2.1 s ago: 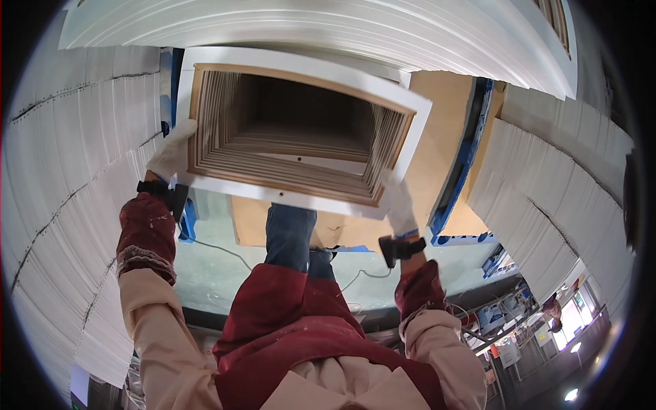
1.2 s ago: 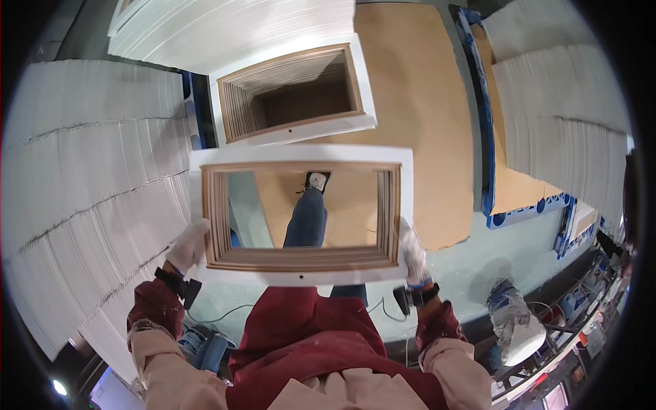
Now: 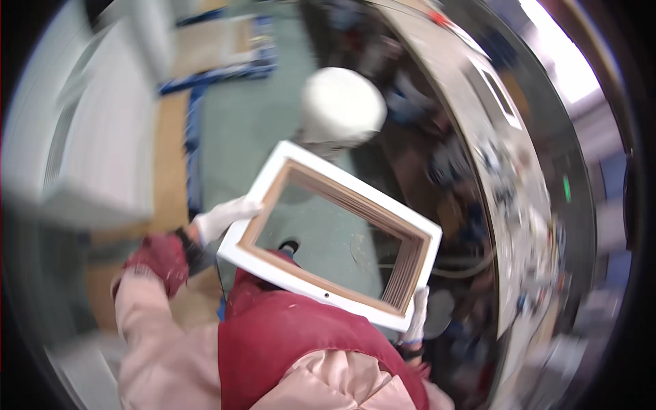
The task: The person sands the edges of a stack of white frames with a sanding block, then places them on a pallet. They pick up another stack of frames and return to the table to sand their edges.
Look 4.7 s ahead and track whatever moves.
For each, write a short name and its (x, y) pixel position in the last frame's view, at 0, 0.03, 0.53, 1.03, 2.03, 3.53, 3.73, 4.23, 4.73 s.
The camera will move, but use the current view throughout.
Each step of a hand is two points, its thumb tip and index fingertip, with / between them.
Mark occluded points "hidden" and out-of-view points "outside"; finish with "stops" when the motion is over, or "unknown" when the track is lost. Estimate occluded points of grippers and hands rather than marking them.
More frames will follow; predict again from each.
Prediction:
stack of white wooden frames: (333, 238) (350, 222) (478, 135) (508, 100) (499, 88) (485, 93) (485, 90) (512, 97) (507, 99)
folded gray sandpaper pad: hidden hidden (507, 163) (507, 163) (507, 163) (507, 163) (507, 163) (507, 163) (510, 139)
left hand: (262, 204)/(266, 199) (274, 187)/(276, 185) (448, 82)/(441, 90) (482, 54)/(473, 57) (485, 62)/(479, 65) (458, 47)/(452, 50) (460, 43)/(456, 45) (500, 66)/(507, 68) (503, 95)/(507, 97)
right hand: (424, 284)/(415, 277) (436, 276)/(427, 269) (505, 203)/(494, 195) (527, 146)/(518, 141) (518, 120)/(513, 128) (508, 108)/(510, 124) (508, 105)/(511, 121) (513, 125)/(518, 133) (513, 130)/(515, 135)

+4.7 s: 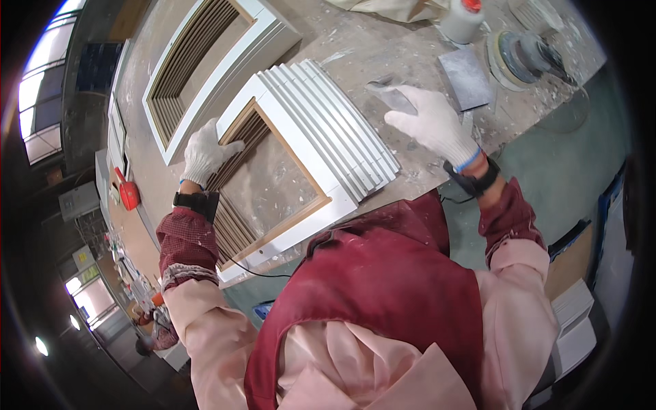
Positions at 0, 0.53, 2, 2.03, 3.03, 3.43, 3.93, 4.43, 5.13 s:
stack of white wooden frames: (287, 169) (262, 171) (277, 158) (280, 157) (279, 150) (303, 161) (294, 169) (270, 174) (275, 159)
folded gray sandpaper pad: (392, 95) (317, 152) (365, 151) (363, 141) (372, 153) (300, 59) (381, 50) (400, 54) (400, 54)
left hand: (242, 147)/(219, 123) (243, 150)/(223, 124) (240, 143)/(217, 121) (241, 143)/(218, 120) (239, 146)/(215, 123) (240, 139)/(217, 119) (179, 187)/(155, 177) (190, 229)/(197, 224) (191, 226)/(198, 221)
right hand: (392, 120)/(385, 94) (329, 189)/(308, 156) (367, 173)/(353, 146) (367, 170)/(353, 144) (386, 189)/(369, 158) (306, 83)/(300, 71) (393, 55)/(393, 40) (375, 108)/(367, 92) (365, 165)/(361, 124)

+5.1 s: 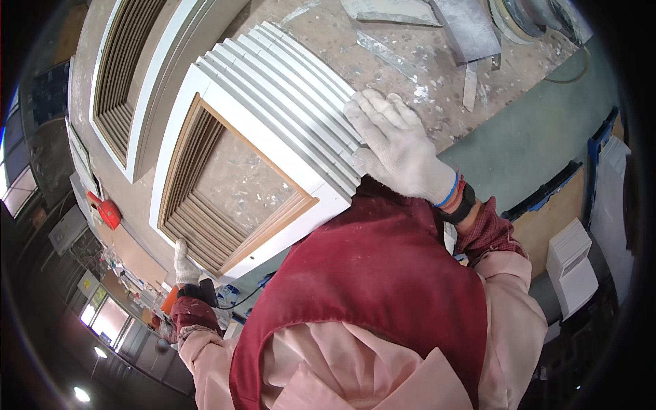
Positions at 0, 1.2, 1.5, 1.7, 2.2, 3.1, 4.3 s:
stack of white wooden frames: (251, 159) (261, 173) (273, 167) (262, 179) (250, 178) (264, 168) (259, 174)
folded gray sandpaper pad: (390, 9) (345, 119) (364, 140) (376, 155) (354, 134) hidden (230, 97)
left hand: (181, 240)/(187, 231) (205, 153)/(174, 133) (211, 135)/(179, 119) (207, 149)/(175, 136) (206, 150)/(175, 133) (213, 134)/(182, 119) (207, 141)/(179, 124)
right hand: (361, 152)/(352, 104) (357, 156)/(339, 128) (275, 68)/(257, 52) (381, 196)/(362, 169) (365, 167)/(348, 143) (269, 66)/(268, 47) (269, 128)/(232, 113)

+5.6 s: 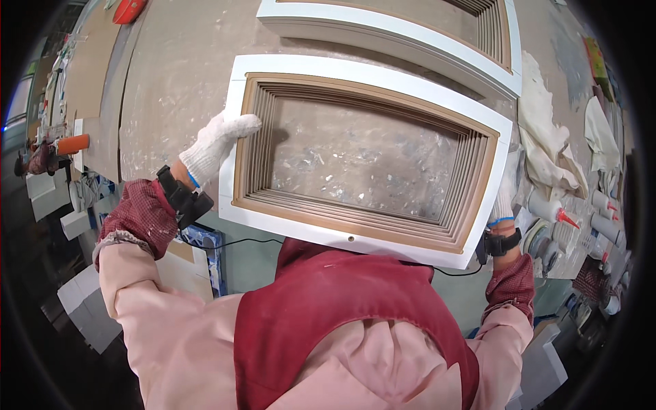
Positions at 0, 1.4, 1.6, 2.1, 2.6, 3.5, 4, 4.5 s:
stack of white wooden frames: (364, 159) (412, 267) (434, 268) (469, 260) (459, 273) (451, 281) (444, 279) (421, 265)
left hand: (252, 117)/(258, 118) (172, 278)/(119, 240) (226, 293)/(128, 290) (383, 335)/(370, 224) (378, 322)/(376, 238) (383, 325)/(395, 239) (379, 310)/(390, 235) (363, 308)/(390, 256)
right hand: (495, 168)/(478, 161) (500, 229)/(498, 192) (510, 252)/(508, 211) (503, 265)/(515, 221) (495, 283)/(506, 225) (491, 247)/(480, 200) (487, 239)/(473, 195) (502, 169)/(513, 157)

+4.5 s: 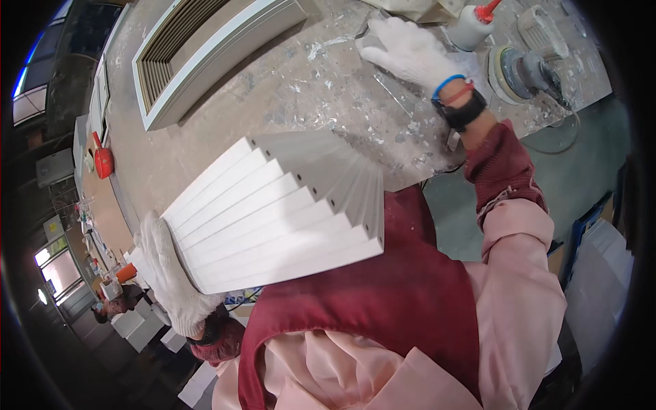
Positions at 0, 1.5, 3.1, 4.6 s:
stack of white wooden frames: (279, 210) (274, 231) (264, 229) (278, 176)
folded gray sandpaper pad: (373, 43) (321, 122) (319, 127) (284, 179)
left hand: (233, 267)/(158, 221) (230, 269)/(150, 226) (231, 270)/(153, 228) (210, 250)/(145, 219)
right hand: (368, 51)/(378, 29) (340, 148)/(322, 126) (341, 163)/(313, 140) (388, 268)/(313, 224)

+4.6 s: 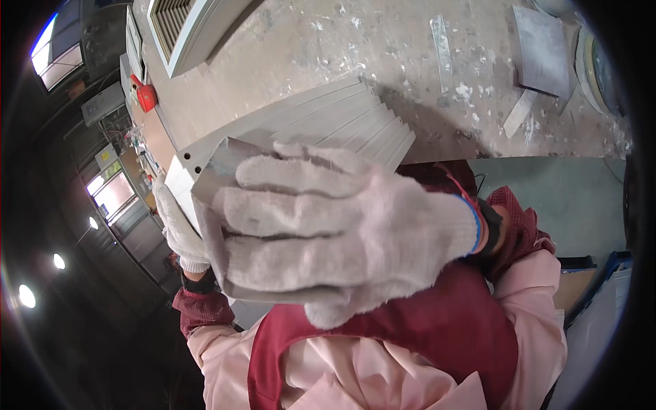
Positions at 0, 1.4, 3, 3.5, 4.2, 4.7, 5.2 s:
stack of white wooden frames: (292, 138) (261, 189) (266, 166) (262, 171) (261, 171) (278, 159) (242, 198)
folded gray sandpaper pad: (226, 205) (253, 223) (341, 83) (321, 91) (299, 163) (307, 167) (317, 172)
left hand: (219, 208)/(161, 185) (238, 225)/(172, 199) (238, 220)/(169, 189) (242, 222)/(172, 192) (239, 216)/(175, 188) (244, 225)/(176, 190) (229, 233)/(172, 188)
right hand: (308, 304)/(248, 249) (331, 299)/(284, 257) (348, 107)/(332, 85) (329, 126)/(318, 94) (353, 239)/(314, 189) (407, 67)/(422, 3) (333, 246)/(304, 157)

